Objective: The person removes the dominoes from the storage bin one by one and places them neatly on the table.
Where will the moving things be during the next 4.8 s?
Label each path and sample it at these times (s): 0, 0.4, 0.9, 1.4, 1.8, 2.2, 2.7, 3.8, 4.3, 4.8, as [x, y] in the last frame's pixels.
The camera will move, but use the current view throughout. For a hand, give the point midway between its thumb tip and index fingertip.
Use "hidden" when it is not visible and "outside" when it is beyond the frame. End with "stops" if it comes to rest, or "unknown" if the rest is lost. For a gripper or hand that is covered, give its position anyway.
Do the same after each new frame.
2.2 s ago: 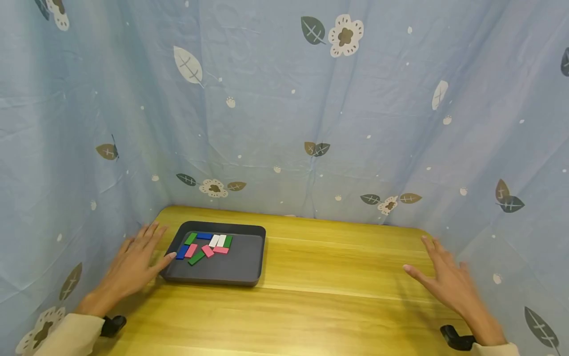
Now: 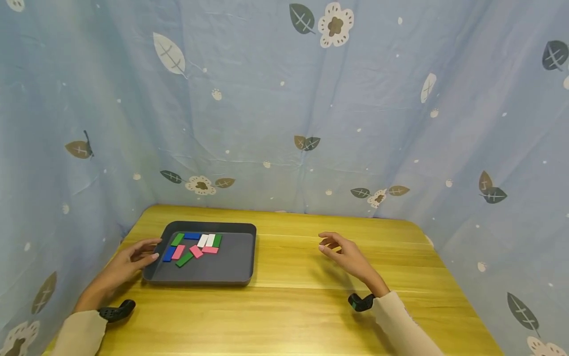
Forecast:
right hand: [316, 242] [298, 234] [272, 231] [244, 232] [229, 235] [218, 238] [210, 238] [214, 241] stops

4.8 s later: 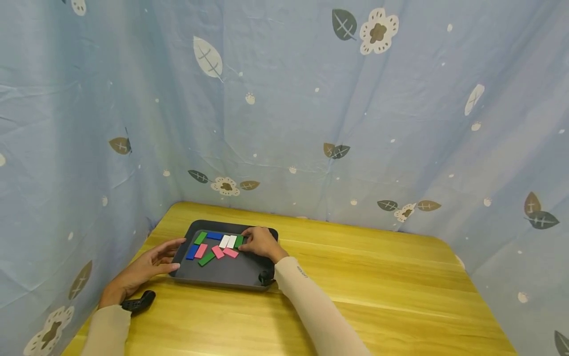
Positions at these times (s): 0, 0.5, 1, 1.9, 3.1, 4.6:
green domino: [238, 242] [246, 234] [259, 233] [284, 228] [318, 237] [320, 243]
right hand: [236, 242] [244, 236] [257, 234] [281, 229] [316, 237] [319, 243]

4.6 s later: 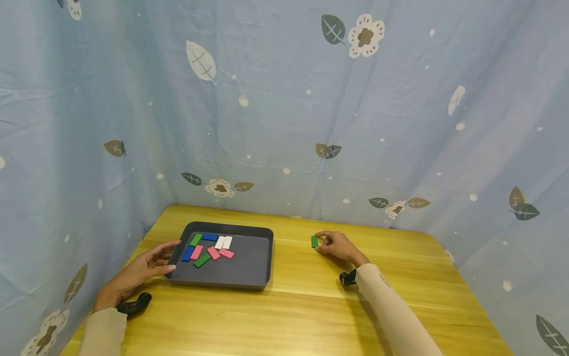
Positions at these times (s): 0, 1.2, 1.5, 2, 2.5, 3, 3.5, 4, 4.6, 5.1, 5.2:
right hand: [313, 242] [285, 224] [271, 224] [245, 229] [230, 237] [219, 243] [220, 255] [227, 256] [223, 260] stops

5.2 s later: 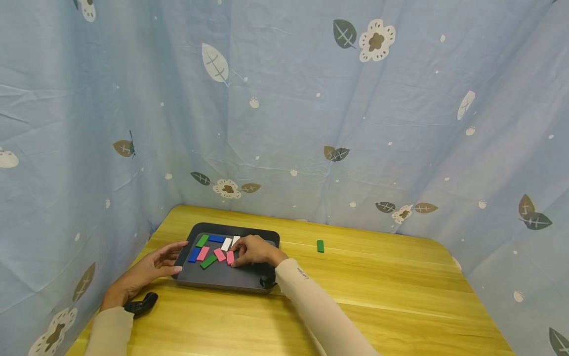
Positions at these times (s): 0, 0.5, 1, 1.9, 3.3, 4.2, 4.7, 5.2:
pink domino: [230, 258] [237, 251] [251, 247] [283, 240] [326, 242] [333, 246] stops
right hand: [229, 260] [234, 252] [248, 250] [281, 242] [324, 243] [332, 248] stops

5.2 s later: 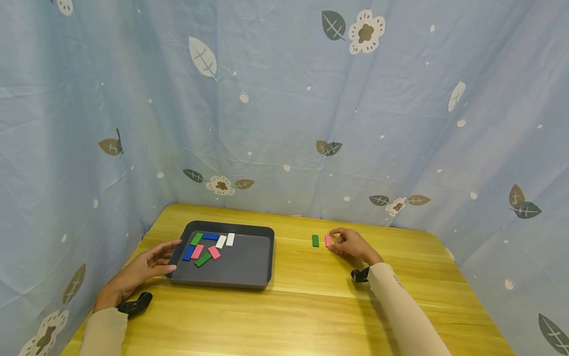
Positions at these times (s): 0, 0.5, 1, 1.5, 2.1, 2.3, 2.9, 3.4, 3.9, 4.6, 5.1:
white domino: [230, 239] [230, 239] [230, 239] [230, 239] [230, 239] [230, 239] [230, 239] [230, 239] [229, 241] [230, 239] [241, 233]
right hand: [327, 241] [315, 231] [291, 226] [264, 228] [240, 235] [236, 237] [225, 241] [228, 241] [227, 243] [228, 241] [239, 235]

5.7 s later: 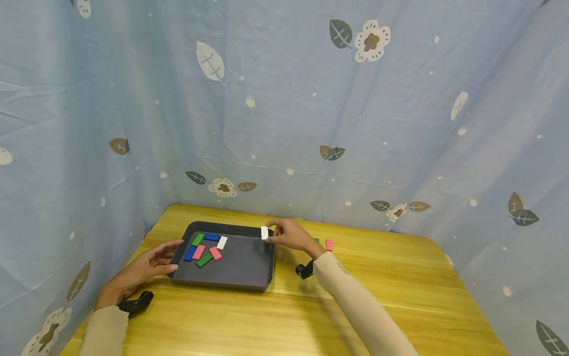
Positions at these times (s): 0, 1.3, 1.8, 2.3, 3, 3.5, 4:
white domino: [264, 232] [315, 237] [328, 238] [339, 240] [347, 245] stops
right hand: [263, 234] [313, 238] [327, 240] [338, 243] [345, 247] stops

